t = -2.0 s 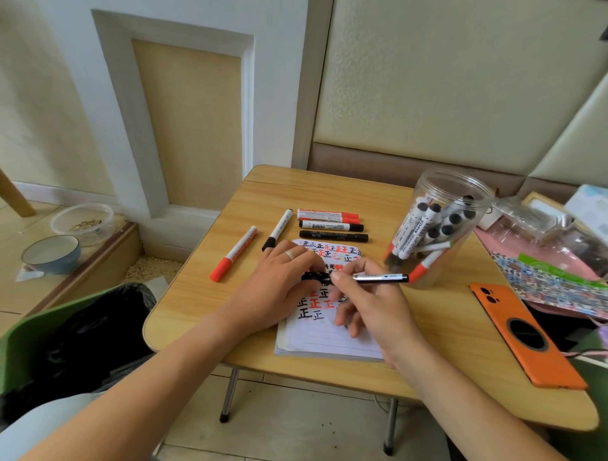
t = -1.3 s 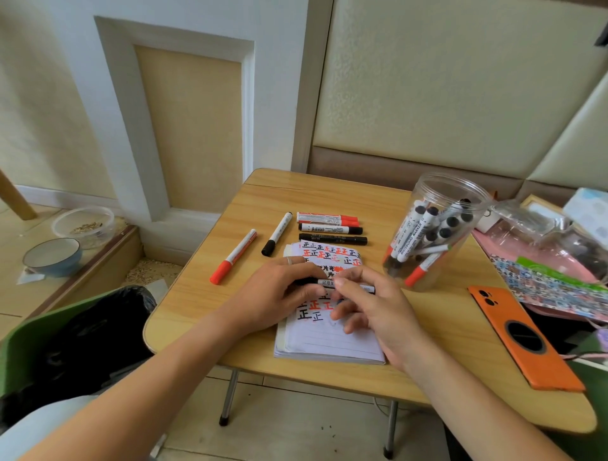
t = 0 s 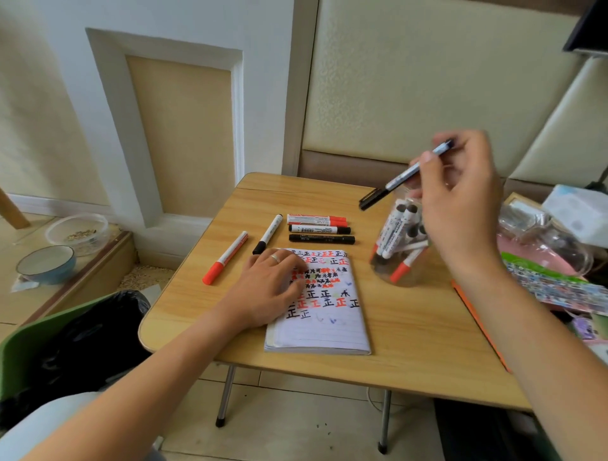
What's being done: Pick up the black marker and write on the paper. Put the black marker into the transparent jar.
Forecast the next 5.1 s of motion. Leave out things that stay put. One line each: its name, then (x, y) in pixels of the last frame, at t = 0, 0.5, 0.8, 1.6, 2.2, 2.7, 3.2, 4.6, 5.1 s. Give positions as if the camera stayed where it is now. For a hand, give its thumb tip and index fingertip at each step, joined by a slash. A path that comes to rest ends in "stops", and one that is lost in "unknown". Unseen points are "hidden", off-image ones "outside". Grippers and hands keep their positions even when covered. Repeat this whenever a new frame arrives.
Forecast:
slim white marker with black cap: (407, 175) (421, 197) hidden hidden hidden hidden hidden hidden hidden
all-black marker: (321, 239) (321, 239) (321, 239) (314, 238) (326, 219) (337, 260) (312, 277) (356, 256) (353, 286)
left hand: (304, 278)/(308, 268) (305, 282)/(309, 269) (302, 282)/(309, 268) (303, 278)/(306, 261) (309, 275)/(304, 258) (309, 272)/(308, 269) (308, 271)/(308, 278) (309, 281)/(317, 265) (316, 288)/(316, 265)
right hand: (430, 152)/(433, 145) (430, 171)/(425, 172) (399, 187)/(412, 191) (333, 229)/(324, 227) (321, 228)/(332, 213) (344, 260)/(350, 258) (310, 283)/(310, 277) (333, 269)/(330, 258) (325, 295)/(332, 299)

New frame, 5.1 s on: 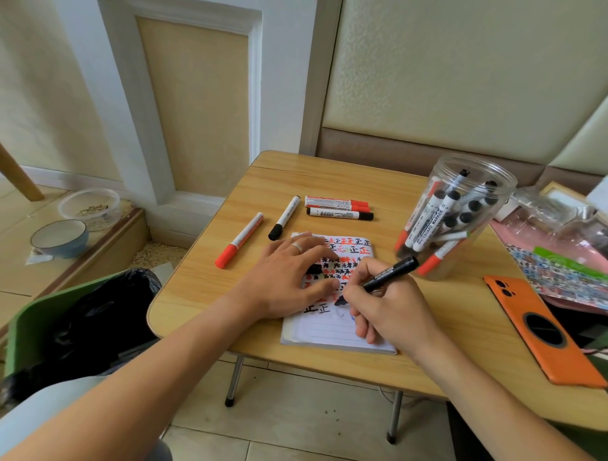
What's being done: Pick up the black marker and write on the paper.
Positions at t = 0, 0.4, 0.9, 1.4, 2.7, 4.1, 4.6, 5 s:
all-black marker: (380, 279) (374, 280) (376, 280) (377, 280) (382, 278) (349, 264) (342, 272) (341, 272)
left hand: (337, 278)/(337, 254) (338, 286)/(336, 254) (337, 287)/(336, 254) (338, 287)/(336, 254) (339, 289)/(336, 256) (320, 261)/(326, 256) (333, 274)/(340, 262) (328, 270)/(329, 271)
right hand: (347, 287)/(354, 292) (339, 288)/(348, 293) (342, 289)/(349, 294) (343, 287)/(351, 293) (349, 292)/(358, 299) (359, 262)/(360, 260) (340, 277)/(346, 270) (337, 273)/(341, 272)

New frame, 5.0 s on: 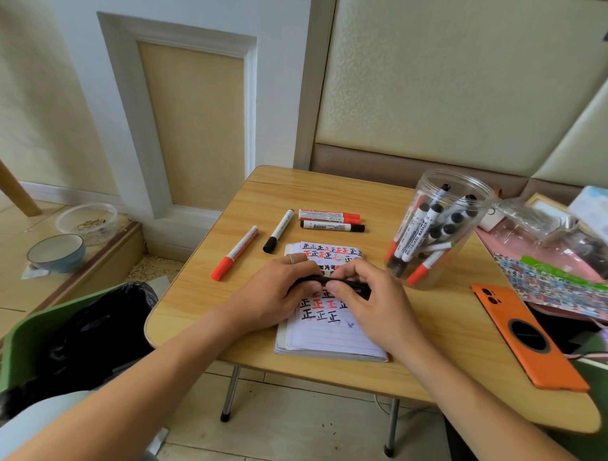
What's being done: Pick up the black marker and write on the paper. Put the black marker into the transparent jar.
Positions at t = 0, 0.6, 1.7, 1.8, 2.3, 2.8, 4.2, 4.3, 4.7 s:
all-black marker: (333, 282) (336, 265) hidden hidden hidden hidden hidden hidden hidden
thick white marker with black cap: (332, 226) (332, 226) (332, 226) (332, 226) (332, 226) (326, 230) (330, 272) (332, 273) (324, 274)
left hand: (320, 281)/(321, 282) (322, 283)/(321, 267) (317, 284)/(329, 263) (316, 283)/(328, 263) (303, 274)/(319, 265) (302, 269)/(318, 263) (321, 269)/(322, 276) (320, 267)/(322, 275) (308, 270)/(311, 277)
right hand: (328, 283)/(333, 282) (347, 255)/(352, 247) (420, 185)/(443, 214) (418, 186)/(432, 210) (348, 203)/(337, 205) (337, 228)/(336, 223) (324, 276)/(324, 265) (321, 278)/(324, 266) (315, 275)/(320, 271)

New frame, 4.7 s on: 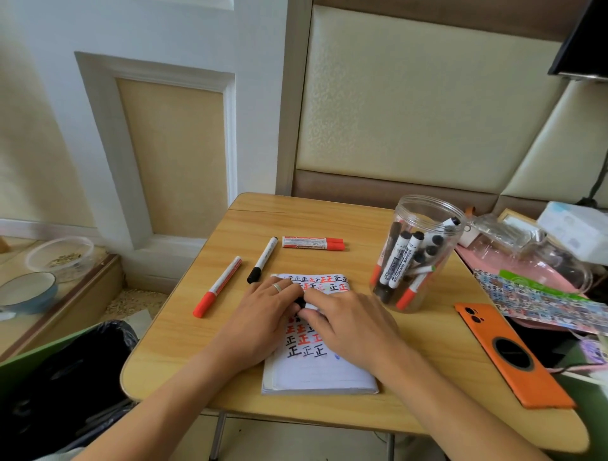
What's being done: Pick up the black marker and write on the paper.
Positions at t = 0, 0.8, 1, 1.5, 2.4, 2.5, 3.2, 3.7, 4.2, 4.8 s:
thick white marker with black cap: (309, 305) (364, 283) (377, 288) (372, 316) (370, 316) (370, 316) (369, 315) (364, 318) (368, 314) (363, 308)
left hand: (293, 301)/(296, 308) (301, 316)/(326, 299) (306, 313)/(326, 304) (317, 325)/(323, 305) (321, 331)/(323, 304) (321, 330)/(322, 304) (322, 331)/(323, 306) (321, 330)/(322, 307) (303, 325)/(319, 305) (301, 314)/(310, 301)
right hand: (300, 307)/(306, 302) (357, 288)/(341, 265) (349, 284)/(349, 286) (329, 322)/(345, 328) (334, 326)/(345, 330) (333, 325)/(345, 331) (332, 327)/(344, 332) (329, 331)/(341, 335) (333, 328)/(345, 333) (322, 300)/(332, 303)

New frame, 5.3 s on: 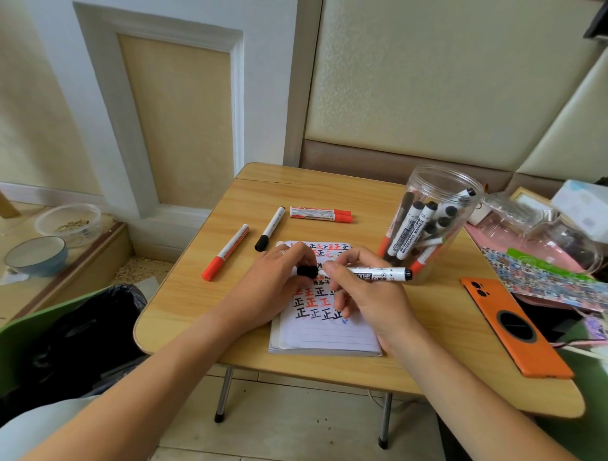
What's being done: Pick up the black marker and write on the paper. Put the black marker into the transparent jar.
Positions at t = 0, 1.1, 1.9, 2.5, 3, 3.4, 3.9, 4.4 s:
thick white marker with black cap: (366, 274) (337, 277) (335, 271) (480, 130) (415, 211) (411, 205) (412, 196) (412, 196)
left hand: (307, 278)/(312, 266) (309, 281)/(317, 269) (308, 281)/(317, 262) (308, 279)/(321, 255) (307, 280)/(322, 262) (311, 277)/(324, 259) stops
right hand: (327, 265)/(336, 271) (339, 286)/(343, 274) (342, 265)/(346, 259) (514, 100)/(514, 94) (422, 168)/(422, 181) (428, 174)/(430, 160) (339, 213)/(329, 193) (327, 224)/(324, 219)

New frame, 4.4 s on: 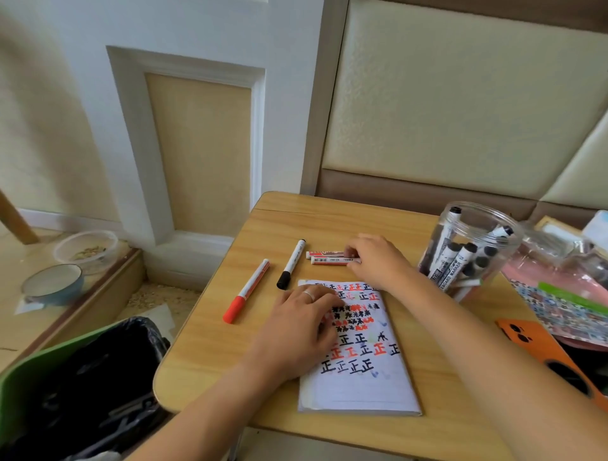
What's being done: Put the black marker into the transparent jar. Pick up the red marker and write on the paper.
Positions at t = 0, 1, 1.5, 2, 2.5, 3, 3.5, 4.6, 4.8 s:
white marker with red cap: (332, 254) (340, 265) (348, 260) (377, 296) (361, 326) (353, 327) (352, 328) (436, 295) (436, 317)
white marker with red cap: (337, 260) (338, 274) (345, 277) stops
left hand: (335, 319)/(347, 295) (334, 318)/(346, 297) (335, 319)/(343, 298) (345, 312)/(330, 319) (351, 321)/(344, 329) (348, 321)/(343, 329) (344, 322)/(343, 328) (357, 343)/(368, 318) (363, 351)/(368, 318)
right hand: (349, 259)/(346, 253) (345, 277)/(344, 265) (353, 264)/(352, 256) (369, 296)/(364, 296) (355, 330)/(354, 321) (344, 331)/(346, 321) (343, 331)/(341, 319) (407, 309)/(398, 291) (405, 316)/(407, 321)

